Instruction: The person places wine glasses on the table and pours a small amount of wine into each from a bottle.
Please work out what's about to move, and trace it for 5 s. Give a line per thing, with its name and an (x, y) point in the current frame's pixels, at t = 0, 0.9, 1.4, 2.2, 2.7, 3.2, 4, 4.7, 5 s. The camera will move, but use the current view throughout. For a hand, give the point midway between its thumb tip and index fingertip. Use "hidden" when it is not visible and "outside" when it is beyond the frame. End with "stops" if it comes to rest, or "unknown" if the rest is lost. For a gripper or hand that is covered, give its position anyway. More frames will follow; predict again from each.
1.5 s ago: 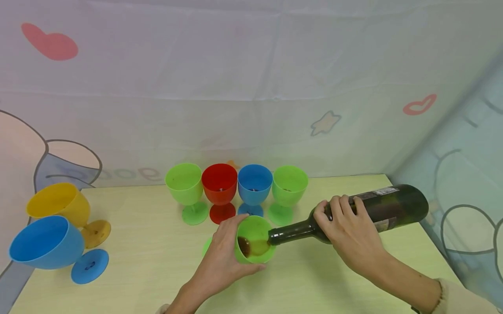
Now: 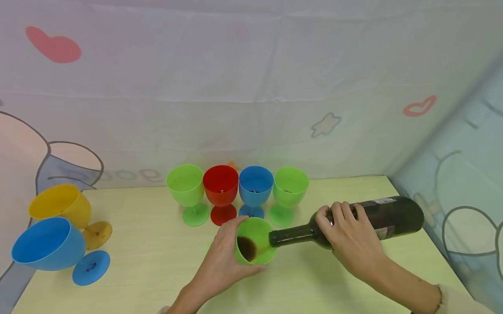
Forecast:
dark green wine bottle: (364, 222) (350, 238) (350, 237) (355, 227) (360, 222) (362, 219) (364, 219) stops
green plastic goblet: (248, 243) (248, 246) (237, 245) (201, 237) (173, 232) (155, 224) (151, 205) (152, 198) (153, 196)
left hand: (255, 235) (252, 236) (241, 234) (203, 222) (174, 214) (155, 205) (147, 189) (147, 183) (147, 182)
right hand: (324, 215) (321, 233) (327, 231) (341, 214) (349, 209) (351, 206) (356, 206) stops

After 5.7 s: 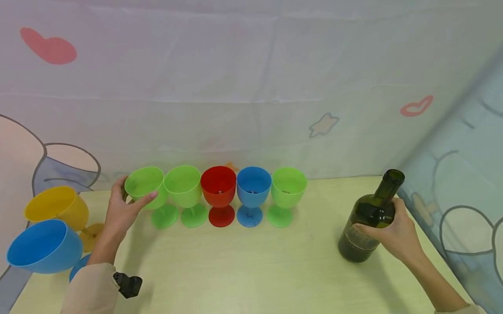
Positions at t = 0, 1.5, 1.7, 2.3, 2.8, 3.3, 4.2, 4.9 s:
dark green wine bottle: (368, 220) (371, 221) (371, 221) (372, 221) (372, 221) (371, 221) (363, 221) (343, 225)
blue plastic goblet: (57, 252) (57, 252) (54, 253) (51, 257) (51, 258) (51, 259) (127, 239) (198, 237)
right hand: (362, 209) (366, 210) (366, 209) (366, 209) (366, 209) (366, 209) (355, 212) (332, 218)

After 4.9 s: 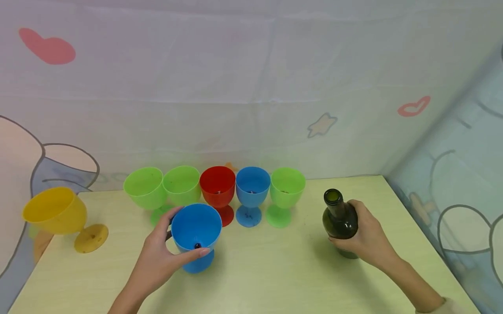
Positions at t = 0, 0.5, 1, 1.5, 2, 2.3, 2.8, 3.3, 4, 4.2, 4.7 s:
dark green wine bottle: (342, 224) (329, 224) (338, 226) (346, 225) (352, 222) (355, 221) (358, 219) (361, 216) stops
blue plastic goblet: (197, 237) (224, 240) (238, 244) (245, 248) stops
left hand: (195, 220) (226, 224) (243, 230) (250, 237) unknown
right hand: (331, 217) (323, 220) (318, 223) (318, 223) (320, 220) (319, 220) (320, 216) stops

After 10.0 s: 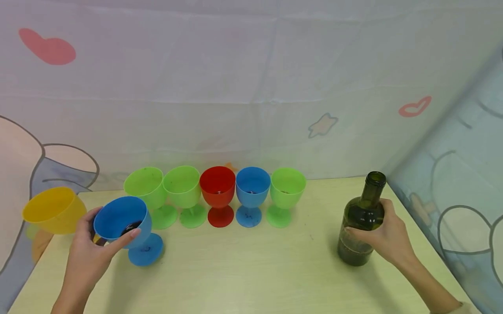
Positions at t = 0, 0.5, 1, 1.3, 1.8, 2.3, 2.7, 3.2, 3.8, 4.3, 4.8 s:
blue plastic goblet: (129, 230) (112, 222) (111, 214) (110, 207) (112, 199) stops
yellow plastic goblet: (64, 216) (64, 216) (64, 216) (64, 216) (64, 216) (64, 216) (64, 216) (64, 216) (66, 216) (62, 220) (72, 231)
left hand: (124, 212) (106, 206) (104, 200) (103, 194) (106, 186) (102, 187) (70, 191) (49, 205) (56, 202) (53, 203) (62, 209)

